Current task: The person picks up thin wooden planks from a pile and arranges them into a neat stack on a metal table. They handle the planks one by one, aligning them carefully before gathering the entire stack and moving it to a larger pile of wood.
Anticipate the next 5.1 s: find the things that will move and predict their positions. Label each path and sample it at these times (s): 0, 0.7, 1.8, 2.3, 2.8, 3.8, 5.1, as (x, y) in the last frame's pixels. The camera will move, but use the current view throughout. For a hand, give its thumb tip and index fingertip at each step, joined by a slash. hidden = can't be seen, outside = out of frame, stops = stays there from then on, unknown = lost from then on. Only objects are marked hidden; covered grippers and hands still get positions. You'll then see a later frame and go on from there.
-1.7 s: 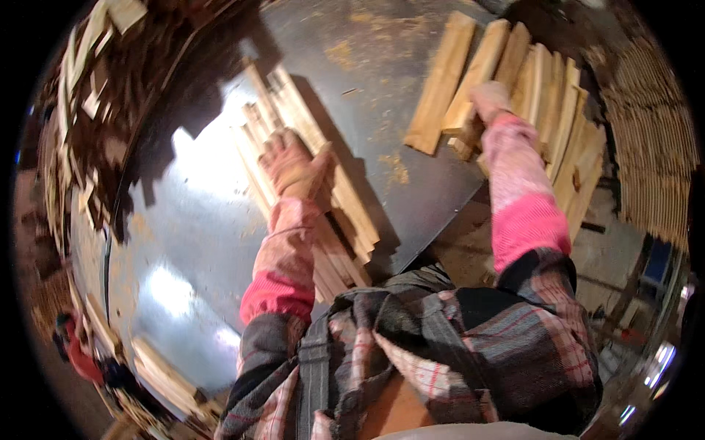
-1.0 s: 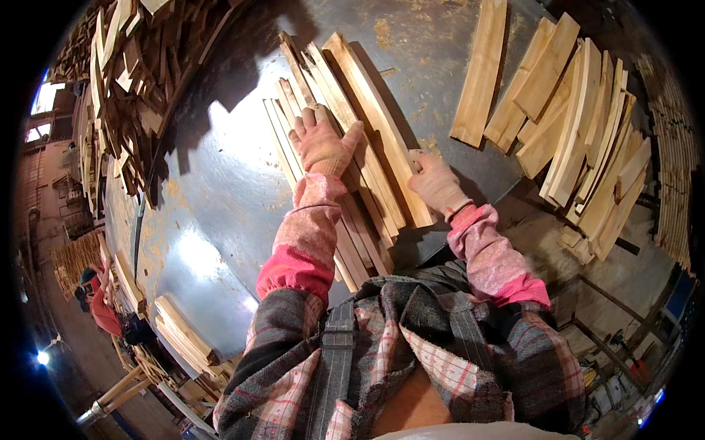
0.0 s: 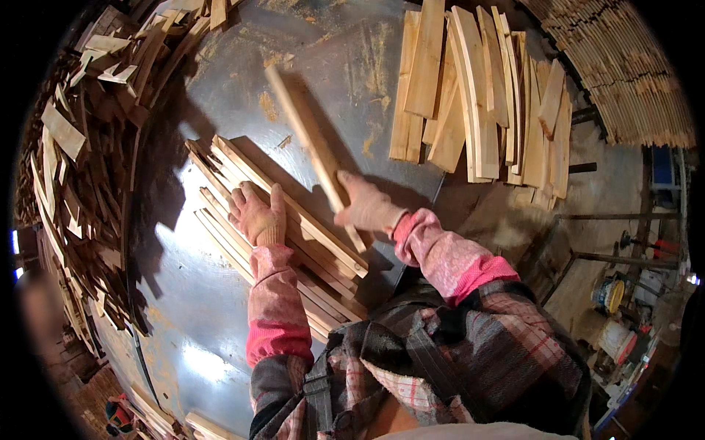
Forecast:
light wooden plank: (315, 154) (299, 196) hidden hidden hidden hidden hidden
light wooden plank: (425, 55) (436, 55) (299, 191) hidden hidden hidden hidden
light wooden plank: (405, 90) (405, 90) (405, 90) (400, 104) (315, 166) (311, 187) hidden
light wooden plank: hidden hidden hidden hidden hidden (507, 59) (309, 188)
left hand: (280, 189)/(244, 182) (286, 191)/(251, 182) (288, 189)/(246, 182) (290, 188)/(249, 179) (285, 191)/(245, 186) (301, 185)/(270, 174) (302, 183)/(269, 173)
right hand: (339, 216)/(346, 173) (434, 92)/(437, 94) (370, 153)/(393, 127) (411, 141)/(407, 135) (351, 202)/(348, 196) (518, 131)/(514, 120) (393, 177)/(385, 152)

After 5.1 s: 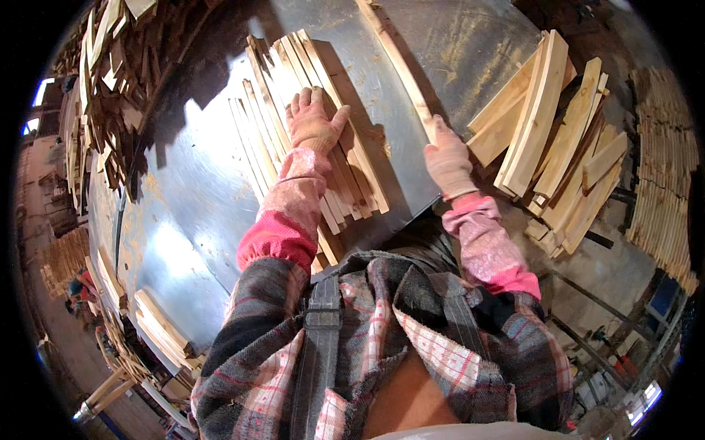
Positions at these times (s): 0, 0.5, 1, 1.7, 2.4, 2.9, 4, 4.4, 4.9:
curved wooden plank: (402, 68) (380, 77) (380, 78) hidden hidden hidden hidden hidden hidden
curved wooden plank: (540, 113) (540, 113) (540, 113) (540, 113) (548, 122) (436, 101) (353, 116) (353, 116) hidden
curved wooden plank: hidden hidden hidden (529, 93) (529, 93) (529, 93) (537, 112) (470, 94) (373, 105)
left hand: (341, 112)/(314, 91) (344, 113)/(316, 89) (347, 117)/(317, 95) (342, 116)/(315, 94) (341, 114)/(314, 92) (346, 112)/(318, 90) (353, 115)/(319, 91) (352, 114)/(316, 90) (356, 110)/(328, 91)
right hand: (426, 146)/(430, 120) (411, 153)/(425, 118) (412, 149)/(404, 133) (358, 7)/outside (563, 158)/(536, 140) (447, 148)/(435, 136) (511, 139)/(539, 137) (480, 144)/(471, 130) (376, 139)/(377, 136)

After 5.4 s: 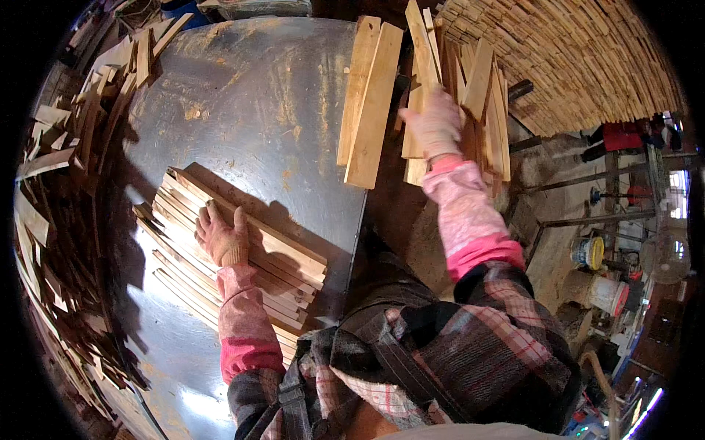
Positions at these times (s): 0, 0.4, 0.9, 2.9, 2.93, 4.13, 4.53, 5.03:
knotted wooden plank: (425, 71) (421, 87) (292, 179) (258, 213) (258, 213) hidden hidden hidden
light wooden plank: (374, 106) (374, 106) (374, 106) (379, 108) (376, 108) (264, 205) (264, 205) hidden
light wooden plank: (357, 88) (357, 88) (357, 88) (357, 88) (357, 88) (368, 87) (294, 136) (259, 198)
left hand: (239, 211)/(208, 202) (239, 212)/(209, 202) (241, 206)/(212, 197) (241, 203)/(212, 191) (242, 202)/(213, 191) (252, 195)/(226, 182) (249, 195)/(226, 184) (202, 259)/(176, 255)
right hand: (401, 119)/(420, 104) (451, 131)/(446, 127) (366, 195)/(332, 212) (396, 145)/(377, 135) (398, 149)/(374, 139) (350, 130)/(387, 101) (339, 180)/(324, 157) (302, 222)/(293, 213)

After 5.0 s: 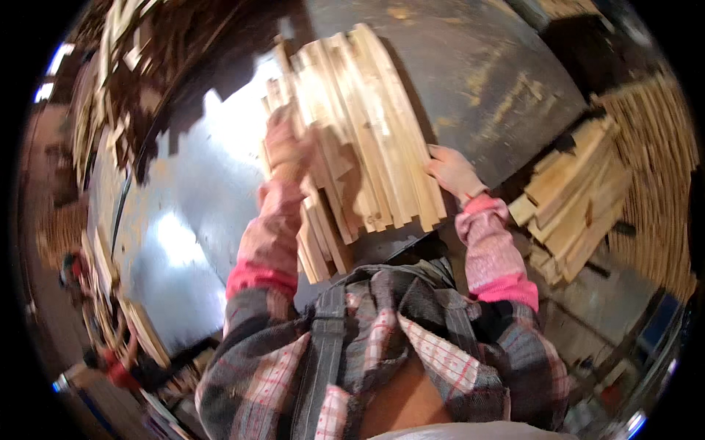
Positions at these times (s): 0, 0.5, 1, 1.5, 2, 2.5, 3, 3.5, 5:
light wooden plank: (405, 121) (420, 125) (420, 125) hidden hidden hidden hidden hidden hidden
knotted wooden plank: (623, 195) (625, 201) (615, 194) (583, 159) (486, 119) (415, 127) (409, 123) hidden hidden
light wooden plank: hidden hidden hidden hidden hidden (582, 172) (581, 169) (513, 119) (411, 114)
left hand: (312, 125)/(291, 103) (361, 121)/(356, 95) (472, 138)/(473, 113) (425, 141)/(420, 116) (339, 169)/(326, 149) (417, 122)/(406, 92) (415, 132)/(408, 105) (421, 132)/(409, 101) (426, 135)/(415, 105)
right hand: (421, 168)/(416, 156) (583, 173)/(596, 185) (584, 211)/(588, 206) (569, 221)/(564, 200) (508, 182)/(495, 164) (427, 177)/(427, 167) (541, 195)/(549, 196) (513, 172)/(507, 162) (521, 186)/(520, 169)

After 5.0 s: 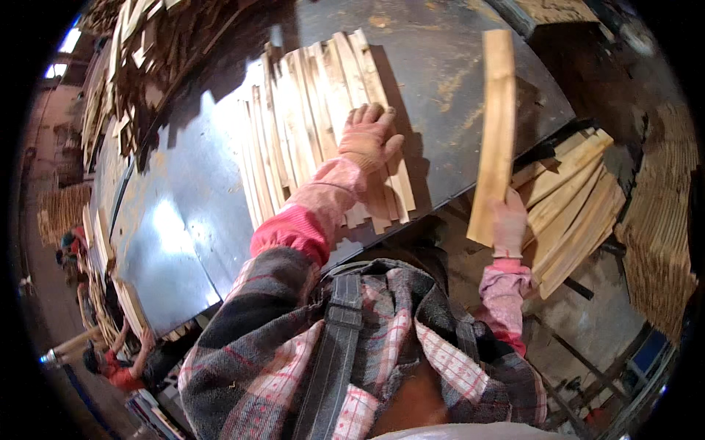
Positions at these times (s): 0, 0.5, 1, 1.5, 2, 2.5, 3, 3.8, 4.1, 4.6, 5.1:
light wooden plank: (496, 136) (401, 129) (401, 124) (401, 124) (401, 124) (401, 124) hidden hidden hidden hidden hidden
long wooden plank: (562, 170) (562, 170) (560, 183) (565, 193) (451, 127) (432, 117) (410, 102) (417, 99) (409, 83) (405, 75) (393, 87)
left hand: (399, 140)/(391, 111) (403, 132)/(391, 105) (395, 127)/(384, 100) (398, 130)/(387, 103) (411, 133)/(397, 104) (413, 134)/(398, 105) (412, 134)/(397, 105) (408, 134)/(395, 106) (409, 135)/(394, 106) (410, 133)/(399, 107) (402, 133)/(393, 107)
right hand: (495, 199)/(496, 181) (404, 174)/(408, 167) (512, 194)/(517, 200) (533, 216)/(534, 210) (463, 180)/(461, 169) (445, 164)/(443, 156) (432, 173)/(442, 160) (428, 156)/(431, 147) (424, 150)/(432, 132) (414, 125)/(423, 109) (453, 134)/(460, 132)

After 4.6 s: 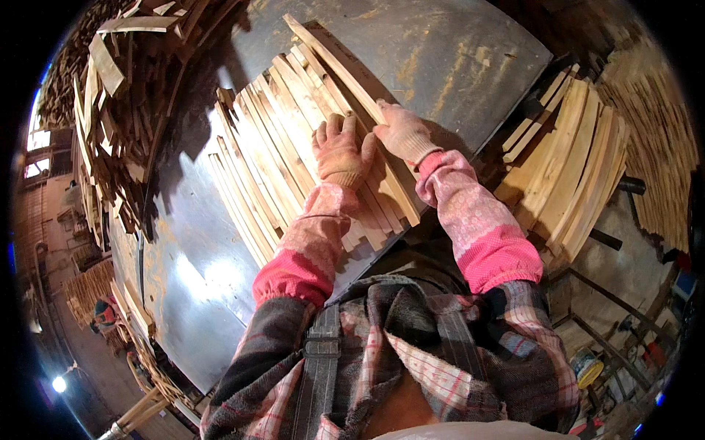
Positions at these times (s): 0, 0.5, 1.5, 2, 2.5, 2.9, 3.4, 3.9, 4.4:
long wooden plank: (346, 79) (340, 96) stops
light wooden plank: hidden (555, 143) (565, 144) (489, 103) (385, 92) (353, 84) (356, 99) stops
curved wooden plank: hidden (566, 153) (566, 153) (566, 153) (566, 153) (569, 150) (572, 146) (579, 149) (530, 102)
right hand: (376, 126)/(380, 105) (419, 121)/(427, 114) (546, 179)/(550, 177) (495, 155)/(499, 150) (413, 123)/(416, 117) (373, 127)/(376, 126) (543, 173)/(572, 167) (569, 184)/(574, 180) (543, 137)/(546, 125)

